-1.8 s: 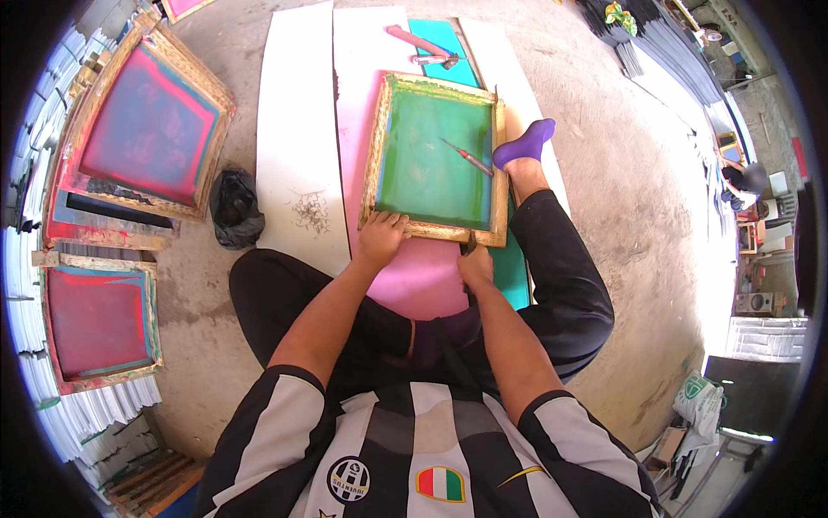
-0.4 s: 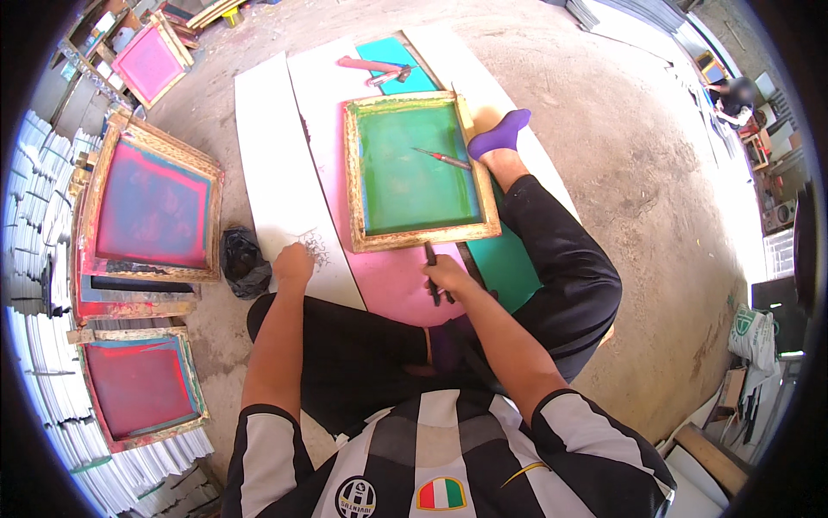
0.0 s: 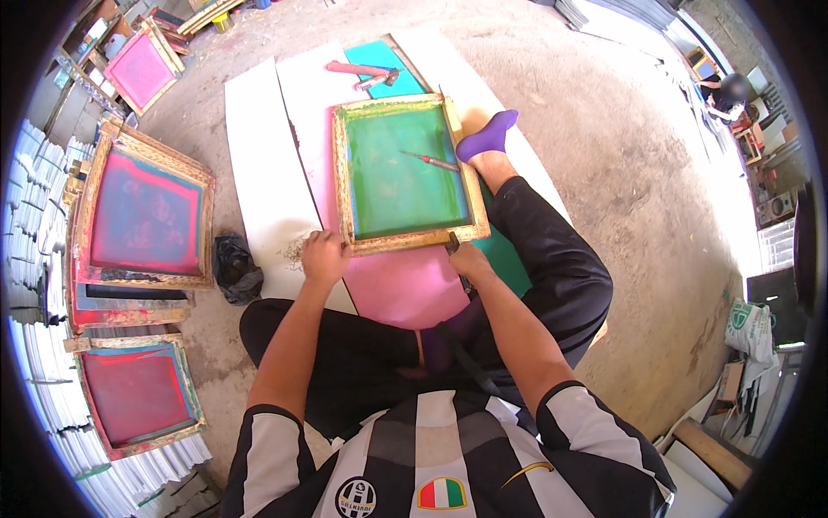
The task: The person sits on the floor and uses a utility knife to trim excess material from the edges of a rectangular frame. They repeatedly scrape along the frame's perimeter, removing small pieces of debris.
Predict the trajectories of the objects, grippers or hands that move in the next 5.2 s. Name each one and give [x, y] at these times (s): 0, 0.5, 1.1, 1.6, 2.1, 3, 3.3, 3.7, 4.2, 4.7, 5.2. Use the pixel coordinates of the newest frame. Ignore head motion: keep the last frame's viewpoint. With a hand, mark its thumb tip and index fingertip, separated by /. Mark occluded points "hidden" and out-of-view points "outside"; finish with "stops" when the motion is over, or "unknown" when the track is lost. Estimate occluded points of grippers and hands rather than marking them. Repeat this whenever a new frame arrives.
black pliers: [458, 255] [460, 245] [457, 249] [450, 263] [400, 274] [437, 262] [449, 254] [445, 250] [444, 246] [441, 253] [416, 275]
left hand: [348, 248]/[341, 244] [373, 255]/[365, 241] [373, 251]/[364, 244] [378, 253]/[370, 240] [380, 259]/[381, 254] [324, 253]/[311, 257] [359, 261]/[351, 241] [359, 266]/[353, 244] [383, 259]/[377, 233] [399, 258]/[391, 234] [398, 254]/[398, 252]
right hand: [455, 256]/[459, 256] [455, 254]/[461, 252] [457, 257]/[461, 253] [444, 267]/[449, 259] [398, 283]/[400, 279] [432, 266]/[435, 266] [449, 259]/[450, 259] [445, 258]/[447, 257] [440, 257]/[444, 252] [439, 263]/[440, 257] [411, 284]/[409, 277]

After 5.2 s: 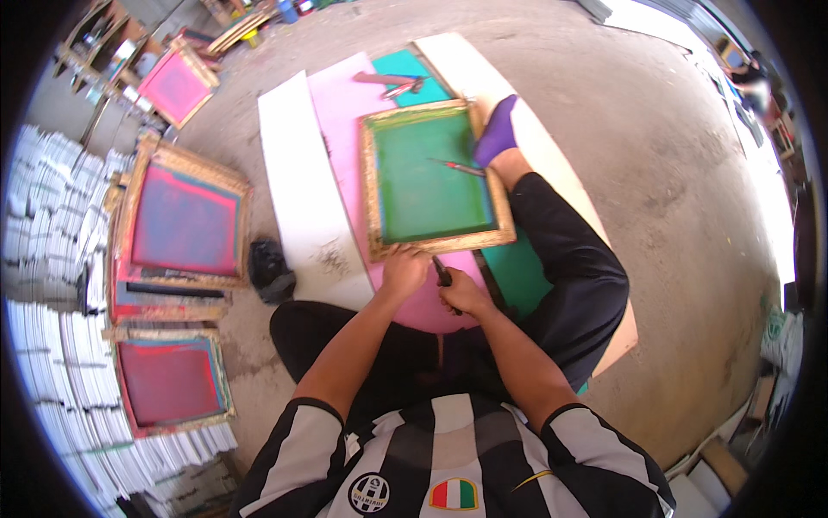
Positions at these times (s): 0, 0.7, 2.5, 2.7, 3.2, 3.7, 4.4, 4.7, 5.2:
black pliers: [445, 280] [459, 269] [478, 258] [437, 281] [445, 274] [481, 254] [480, 255] [475, 259] [469, 260]
left hand: [426, 259]/[426, 257] [335, 266]/[330, 265] [382, 253]/[377, 253] [411, 267]/[409, 260] [356, 265]/[350, 265] [373, 255]/[360, 261] [378, 252]/[368, 258] [376, 255]/[367, 260] [412, 270]/[406, 261]
right hand: [440, 289]/[438, 282] [449, 270]/[453, 270] [471, 267]/[474, 265] [436, 290]/[436, 287] [436, 276]/[441, 281] [480, 263]/[485, 264] [481, 267]/[486, 264] [472, 266]/[478, 261] [462, 267]/[466, 270]

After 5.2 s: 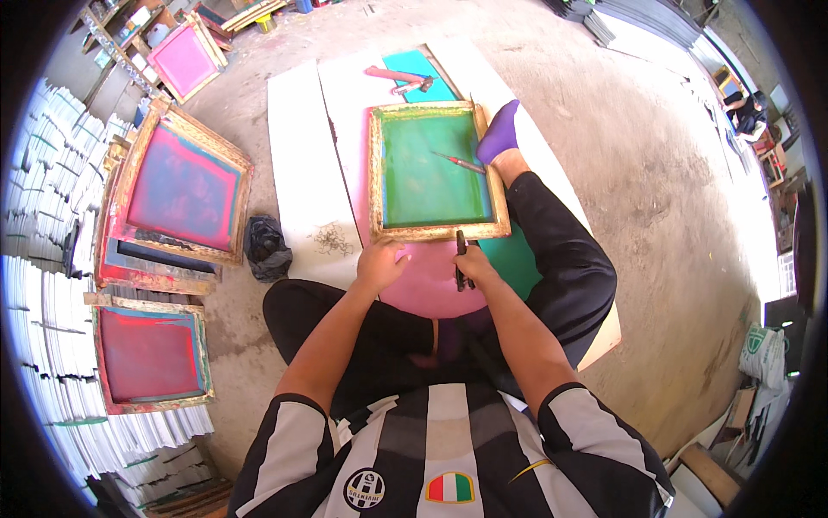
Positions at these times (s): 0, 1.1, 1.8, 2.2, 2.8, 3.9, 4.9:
black pliers: [461, 254] [474, 251] [406, 264] [362, 270] [396, 271] [455, 233] [464, 236]
left hand: [408, 257]/[402, 249] [416, 266]/[409, 259] [388, 257]/[383, 253] [342, 257]/[340, 256] [350, 252]/[344, 247] [446, 261]/[436, 238] [444, 241]/[443, 235]
right hand: [454, 260]/[457, 263] [473, 261]/[477, 257] [405, 276]/[407, 269] [363, 280]/[367, 280] [389, 274]/[393, 276] [447, 234]/[447, 235] [457, 235]/[457, 236]

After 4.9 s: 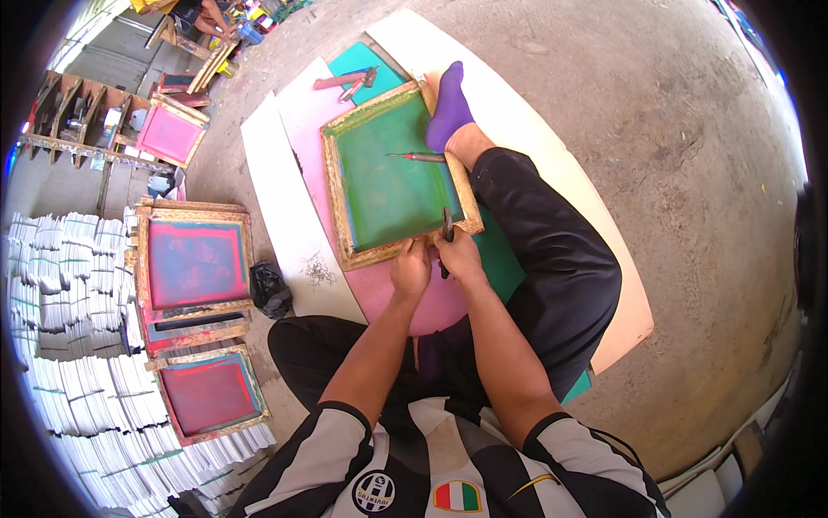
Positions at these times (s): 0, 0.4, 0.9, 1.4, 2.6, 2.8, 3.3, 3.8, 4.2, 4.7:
black pliers: [448, 233] [451, 236] [451, 247] [441, 264] [460, 245] [465, 246] [428, 276] [433, 273] [462, 251] [461, 247]
left hand: [425, 245]/[424, 238] [422, 244]/[422, 237] [403, 242]/[398, 243] [331, 266]/[327, 271] [392, 261]/[387, 246] [392, 263]/[386, 247] [395, 267]/[392, 255] [365, 262]/[363, 263] [343, 265]/[335, 270] [365, 253]/[361, 256]
right hand: [436, 236]/[443, 234] [439, 240]/[447, 237] [441, 252]/[447, 249] [433, 270]/[440, 268] [459, 256]/[467, 255] [466, 254]/[471, 253] [425, 285]/[430, 280] [419, 276]/[426, 275] [455, 257]/[460, 262] [458, 254]/[461, 260]

